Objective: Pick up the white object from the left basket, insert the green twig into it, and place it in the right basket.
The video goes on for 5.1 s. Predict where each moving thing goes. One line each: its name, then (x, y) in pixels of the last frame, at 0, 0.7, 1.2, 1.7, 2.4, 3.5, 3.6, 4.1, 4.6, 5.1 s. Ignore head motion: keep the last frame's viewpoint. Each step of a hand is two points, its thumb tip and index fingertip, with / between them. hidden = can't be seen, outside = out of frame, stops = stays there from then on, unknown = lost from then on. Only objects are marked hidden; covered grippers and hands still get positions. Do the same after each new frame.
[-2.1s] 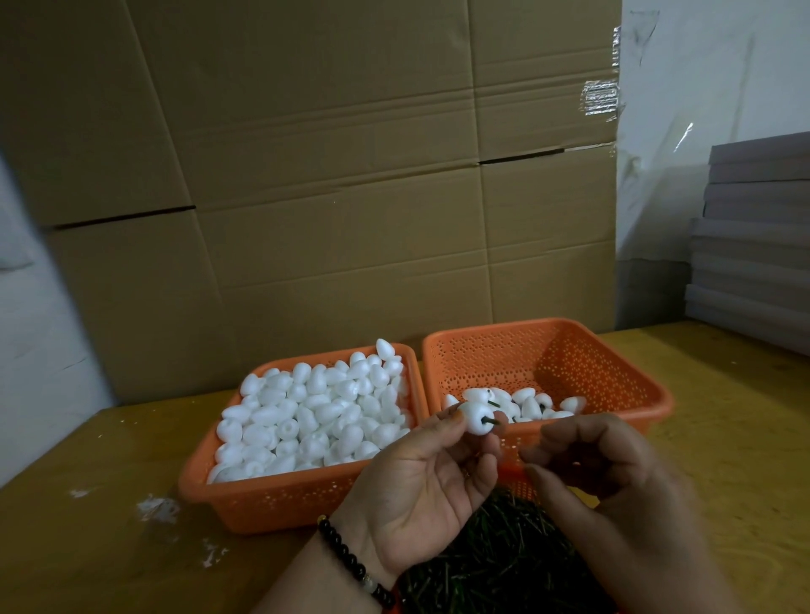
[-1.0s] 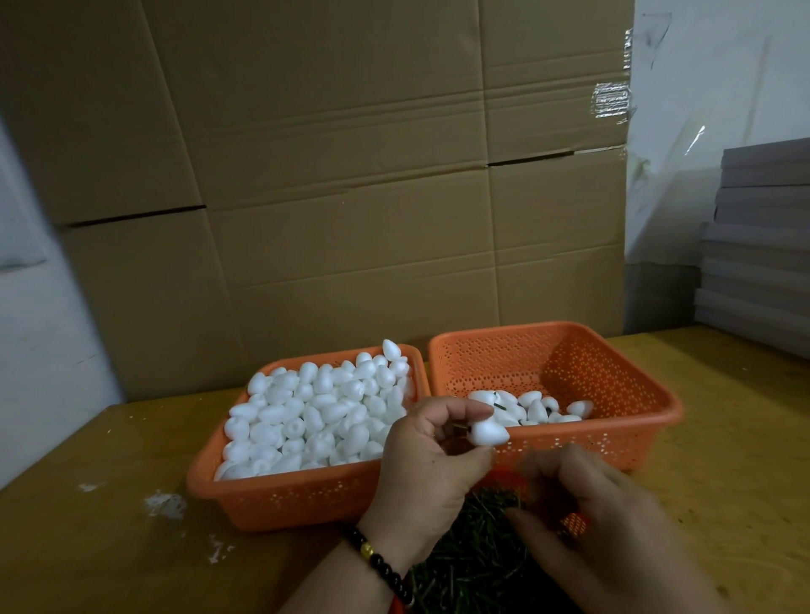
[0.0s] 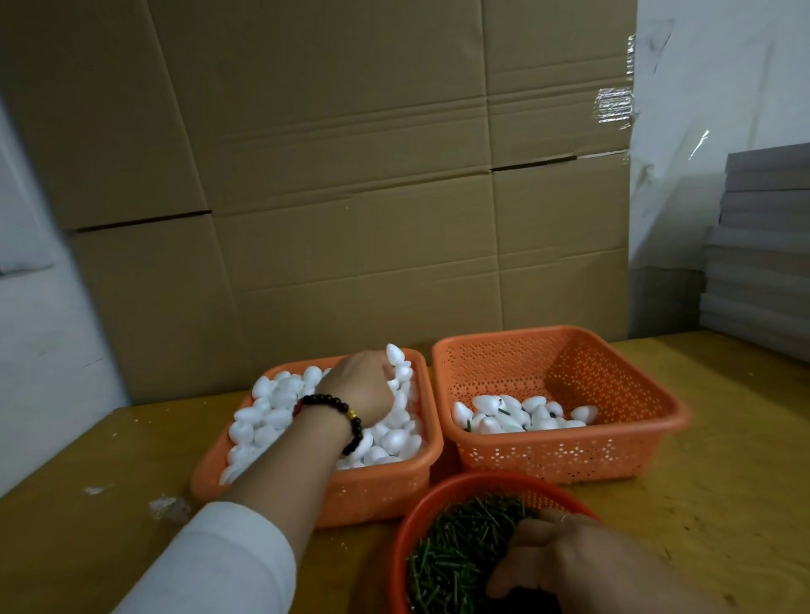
white foam bud: hidden hidden (396, 384) (450, 387) (436, 377) (466, 404) (470, 405) (487, 422) (504, 443) (512, 452)

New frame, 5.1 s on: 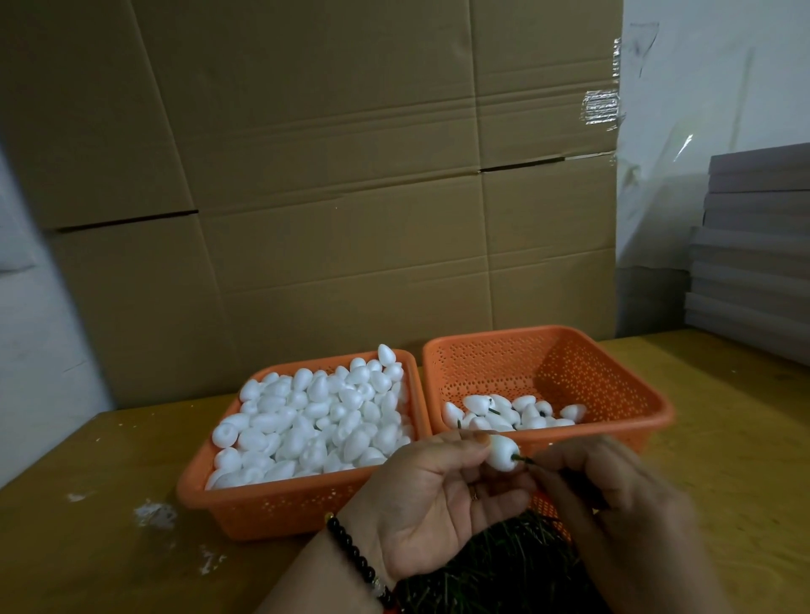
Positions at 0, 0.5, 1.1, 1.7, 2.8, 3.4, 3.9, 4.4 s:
white foam bud: (501, 452) (508, 455) (512, 457) (505, 451) (484, 433) (462, 419) (456, 406) (469, 395)
green twig: (523, 460) (527, 463) (529, 463) (525, 458) (505, 432) (468, 418) (456, 398) (480, 372)
left hand: (503, 459)/(524, 454) (505, 457)/(523, 456) (518, 459)/(526, 455) (508, 453)/(525, 447) (483, 449)/(495, 418) (485, 457)/(467, 406) (482, 452)/(467, 398) (470, 405)/(467, 390)
right hand: (538, 474)/(537, 464) (537, 467)/(531, 465) (541, 468)/(534, 465) (528, 479)/(534, 449) (522, 493)/(531, 438) (504, 502)/(508, 456) (507, 507)/(504, 460) (503, 508)/(502, 463)

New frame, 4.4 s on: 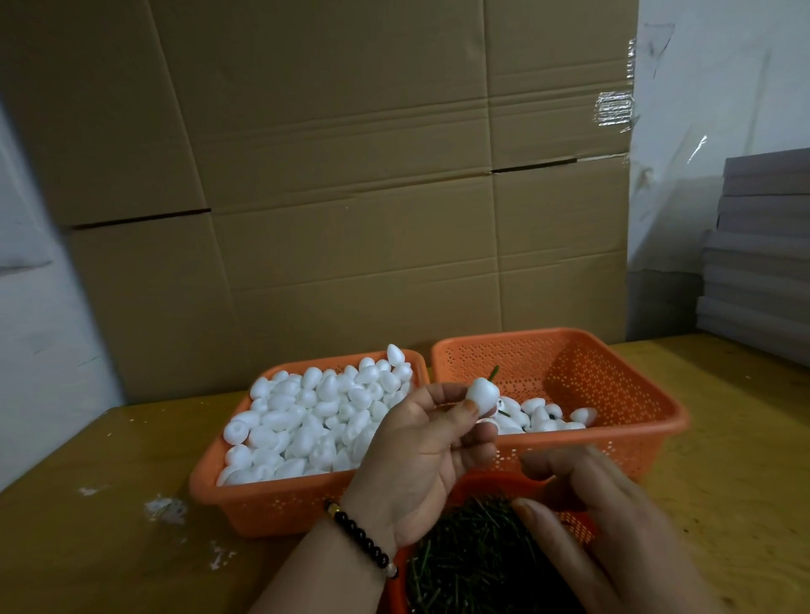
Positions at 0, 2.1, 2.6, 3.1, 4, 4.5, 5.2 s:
green twig: (494, 373) (501, 421) stops
white foam bud: hidden (445, 430) (461, 426) (443, 413) hidden hidden (473, 451)
left hand: (483, 407)/(479, 391) (450, 448)/(448, 404) (473, 452)/(473, 411) (450, 421)/(459, 396) unknown

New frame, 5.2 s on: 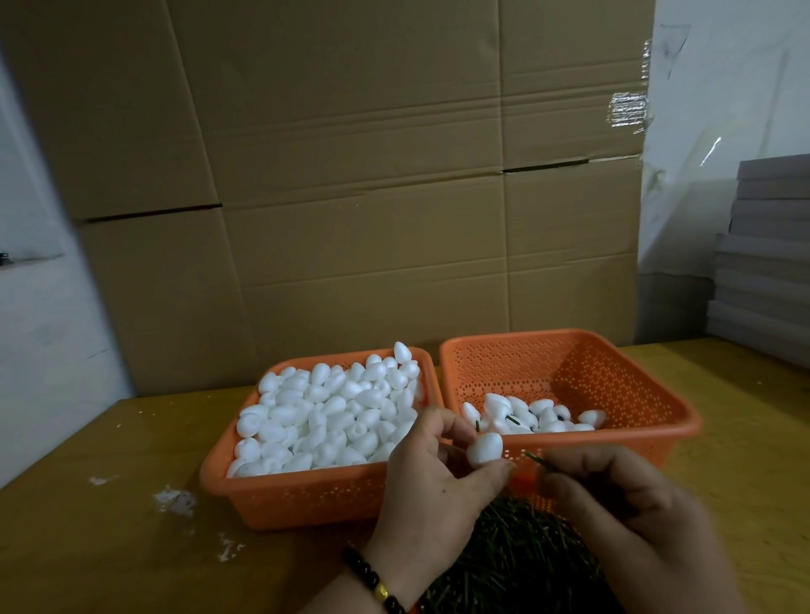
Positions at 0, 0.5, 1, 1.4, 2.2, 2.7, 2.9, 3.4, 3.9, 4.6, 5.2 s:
white foam bud: (485, 449) (478, 429) (480, 433) (495, 445) (509, 456) (513, 460) (513, 461) (513, 465) (514, 467) (509, 458) (490, 441)
green twig: (539, 461) (546, 455) (570, 465) (579, 439) (536, 468) (537, 472) (537, 472) (533, 476) (535, 478) (531, 464) (494, 409)
left hand: (516, 466)/(485, 439) (496, 440)/(496, 417) (490, 436)/(495, 415) (503, 458)/(516, 433) (523, 475)/(519, 442) (529, 486)/(529, 452) (530, 483)/(531, 455) (523, 484)/(529, 463) (523, 486)/(527, 462) (517, 471)/(524, 448) (486, 439)/(519, 445)
right hand: (544, 490)/(547, 459) (549, 488)/(548, 458) (576, 481)/(579, 476) (580, 468)/(573, 442) (538, 486)/(540, 469) (547, 494)/(548, 485) (540, 487)/(546, 487) (546, 489)/(537, 490) (546, 496)/(549, 499) (530, 506)/(536, 463) (533, 503)/(541, 459)

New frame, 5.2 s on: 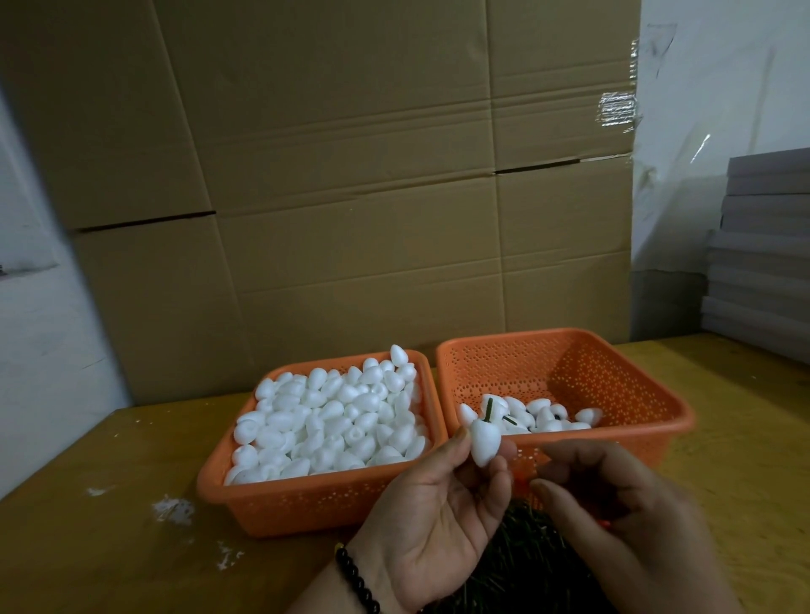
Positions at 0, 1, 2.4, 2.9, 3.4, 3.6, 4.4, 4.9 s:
green twig: (489, 410) (489, 454) hidden hidden hidden hidden hidden hidden
white foam bud: hidden hidden hidden hidden hidden (416, 399) (464, 447) (455, 443)
left hand: (481, 441)/(514, 446) (498, 495)/(485, 422) unknown

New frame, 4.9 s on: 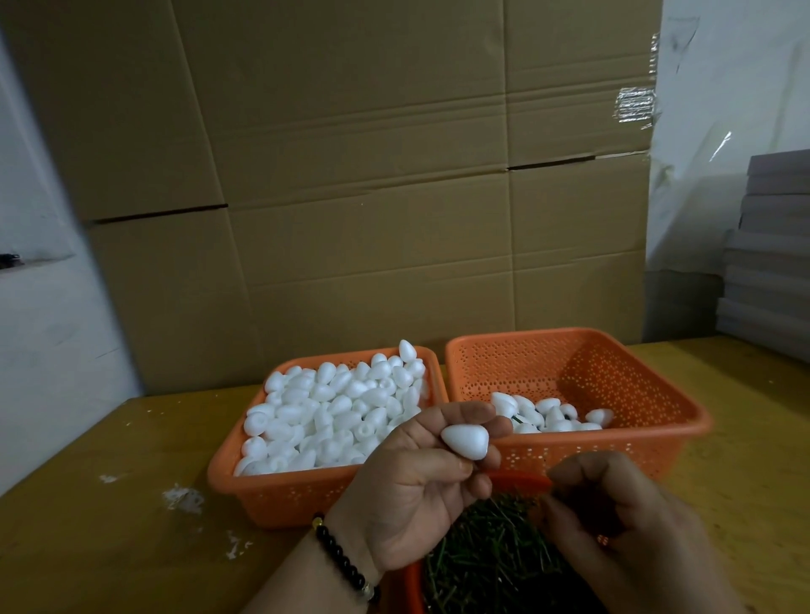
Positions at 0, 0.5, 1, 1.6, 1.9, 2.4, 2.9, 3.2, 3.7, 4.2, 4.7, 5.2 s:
white foam bud: (466, 441) (485, 432) (485, 433) (499, 456) (497, 460) (490, 442) (490, 431) (498, 439) (514, 453) (522, 463) stops
green twig: hidden hidden hidden hidden hidden hidden (541, 478) (546, 461) (554, 457) (548, 469) stops
left hand: (474, 478)/(503, 422) (500, 460)/(520, 420) (525, 466)/(508, 429) (522, 478)/(526, 429) (508, 470)/(526, 437) (510, 464)/(512, 418) (503, 457)/(507, 415) (507, 461)/(512, 422) (520, 481)/(533, 446) (536, 493)/(540, 456) stops
right hand: (534, 535)/(545, 490) (536, 525)/(538, 491) (529, 505)/(526, 489) (529, 511)/(523, 500) (536, 509)/(522, 498) (530, 505)/(528, 497) (552, 486)/(556, 476) (570, 482)/(559, 465) (568, 471)/(576, 450) (568, 480)/(556, 472) stops

